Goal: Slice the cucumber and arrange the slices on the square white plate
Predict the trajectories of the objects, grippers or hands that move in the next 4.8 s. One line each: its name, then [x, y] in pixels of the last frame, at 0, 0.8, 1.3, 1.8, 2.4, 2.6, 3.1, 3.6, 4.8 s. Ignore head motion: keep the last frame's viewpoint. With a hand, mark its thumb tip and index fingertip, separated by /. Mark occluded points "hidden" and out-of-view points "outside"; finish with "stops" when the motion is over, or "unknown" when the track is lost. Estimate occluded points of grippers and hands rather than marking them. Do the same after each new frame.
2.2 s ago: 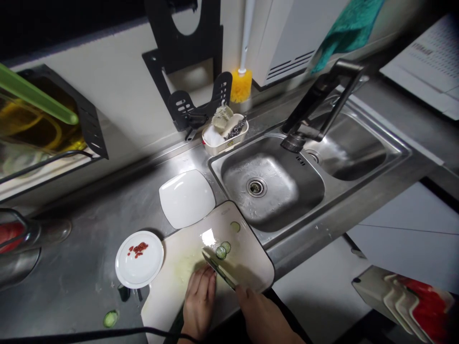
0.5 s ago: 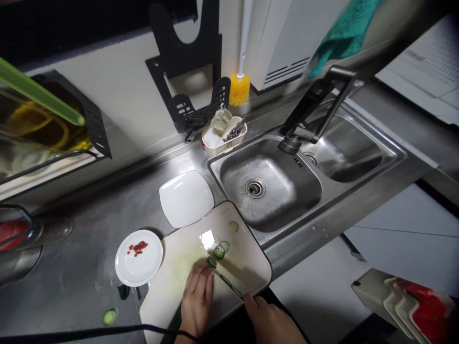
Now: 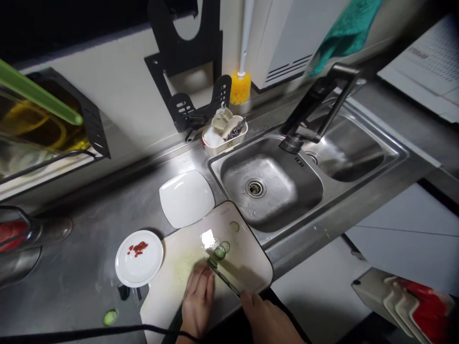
kitchen knife: [224, 276] [217, 268] [218, 263] [228, 283] [226, 281] [225, 277] [221, 273] [218, 269] [218, 269]
long green cucumber: [176, 323] [176, 322] [176, 324] [176, 323] [176, 323] [176, 323] [176, 322] [176, 323] [150, 333]
left hand: [209, 277]/[213, 268] [210, 277]/[214, 268] [209, 277]/[214, 266] [209, 277]/[214, 269] [209, 278]/[213, 269] [209, 277]/[213, 269] [209, 277]/[213, 268] [210, 278]/[214, 268] [170, 305]/[171, 285]
right hand: [261, 313]/[241, 303] [249, 300]/[233, 292] [247, 293]/[233, 284] [267, 321]/[244, 305] [265, 318]/[243, 304] [262, 315]/[241, 302] [256, 310]/[238, 299] [249, 301]/[234, 294] [254, 286]/[240, 283]

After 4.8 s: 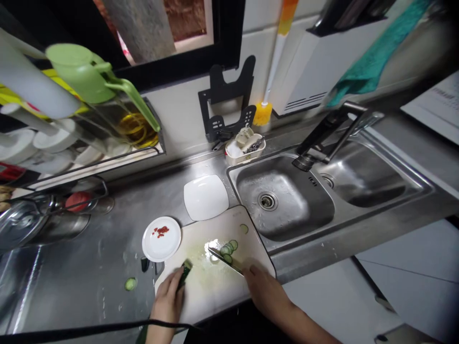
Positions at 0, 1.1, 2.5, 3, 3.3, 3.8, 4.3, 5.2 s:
kitchen knife: [226, 262] [245, 257] [229, 271] [218, 262] [218, 263] [218, 261] [230, 270] [233, 271]
long green cucumber: [162, 304] [139, 311] stops
cucumber slice: hidden hidden [203, 251] [201, 253] [201, 252] [202, 253] [188, 253] [186, 254]
left hand: [180, 286]/[183, 269] [239, 266]/[237, 256] [198, 252]/[201, 253] [194, 254]/[199, 256] [194, 254]/[199, 255] [194, 253]/[199, 256] [182, 255]/[185, 250] [215, 255]/[219, 254]
right hand: [257, 282]/[245, 278] [262, 274]/[246, 266] [258, 286]/[251, 291] [245, 279]/[234, 277] [243, 280]/[233, 278] [243, 280]/[232, 275] [262, 291]/[247, 285] [263, 292]/[249, 287]

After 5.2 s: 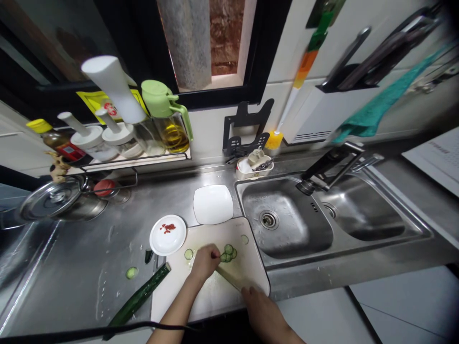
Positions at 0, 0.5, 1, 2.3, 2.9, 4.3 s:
cucumber slice: [218, 257] [212, 255] [212, 255] hidden [188, 253] [188, 253]
left hand: [215, 259]/[219, 258] [206, 256]/[208, 256] [205, 255]/[208, 257] [202, 250]/[204, 244] [223, 250]/[226, 248] [203, 260]/[206, 261]
right hand: [257, 301]/[243, 296] [256, 297]/[243, 293] [249, 291]/[238, 284] [258, 300]/[245, 294] [259, 302]/[246, 293] [251, 297]/[239, 294]

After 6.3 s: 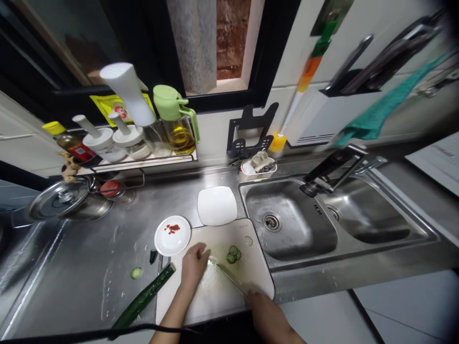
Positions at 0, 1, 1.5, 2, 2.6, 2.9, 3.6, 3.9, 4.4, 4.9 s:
cucumber slice: hidden hidden [211, 257] [211, 261] [211, 261] [211, 261] [202, 257] [194, 255] stops
left hand: [207, 250]/[206, 249] [233, 253]/[232, 252] [210, 257]/[210, 262] [206, 262]/[208, 263] [203, 261]/[207, 264] [204, 261]/[207, 264] [199, 258]/[201, 260] [188, 255]/[189, 254] [224, 259]/[227, 253] [227, 259]/[230, 257]
right hand: [261, 304]/[248, 297] [261, 305]/[249, 297] [261, 305]/[248, 296] [259, 300]/[246, 295] [250, 293]/[239, 291] [249, 294]/[238, 290] [260, 303]/[246, 292] [259, 303]/[245, 294] [258, 306]/[245, 295] [257, 307]/[245, 298]

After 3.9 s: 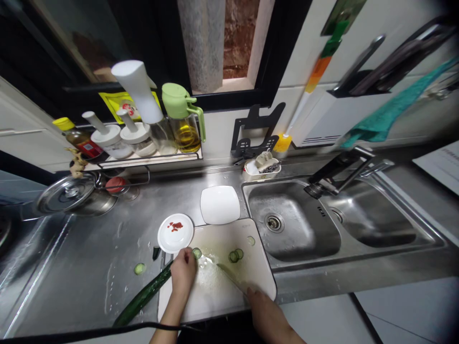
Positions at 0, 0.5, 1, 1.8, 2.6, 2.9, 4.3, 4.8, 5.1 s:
cucumber slice: hidden hidden [234, 256] [227, 253] [216, 255] [216, 254] [198, 252] stops
left hand: [190, 253]/[192, 252] [226, 257]/[229, 252] [229, 258]/[232, 256] [223, 252]/[227, 254] [209, 255]/[213, 257] [209, 254]/[213, 258] [196, 252]/[195, 247] [229, 257]/[232, 252] [228, 256]/[233, 254]
right hand: [261, 303]/[247, 293] [260, 305]/[247, 294] [259, 306]/[247, 298] [261, 306]/[248, 296] [255, 294]/[243, 285] [253, 292]/[242, 286] [261, 302]/[248, 293] [261, 306]/[249, 296] [262, 306]/[249, 295]

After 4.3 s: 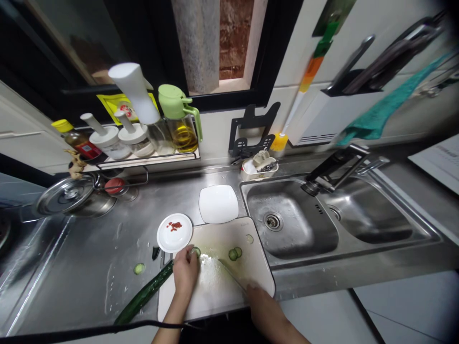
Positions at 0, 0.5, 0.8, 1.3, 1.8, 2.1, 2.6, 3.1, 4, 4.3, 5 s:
cucumber slice: hidden hidden hidden [225, 253] [218, 257] [218, 257] [218, 257] [218, 257] [202, 253] [196, 252] [196, 252]
left hand: [194, 250]/[193, 246] [228, 255]/[231, 250] [227, 255]/[232, 252] [220, 253]/[224, 252] [212, 257]/[215, 258] [211, 257]/[214, 258] [211, 256]/[215, 258] [211, 256]/[215, 257] [200, 253]/[201, 254] [192, 251]/[193, 250] [227, 254]/[231, 252]
right hand: [259, 299]/[247, 291] [259, 302]/[248, 293] [260, 303]/[247, 292] [260, 301]/[248, 292] [266, 302]/[250, 291] [258, 294]/[244, 282] [257, 293]/[243, 282] [256, 293]/[243, 282] [261, 299]/[248, 285] [261, 300]/[247, 285] [255, 297]/[246, 290]

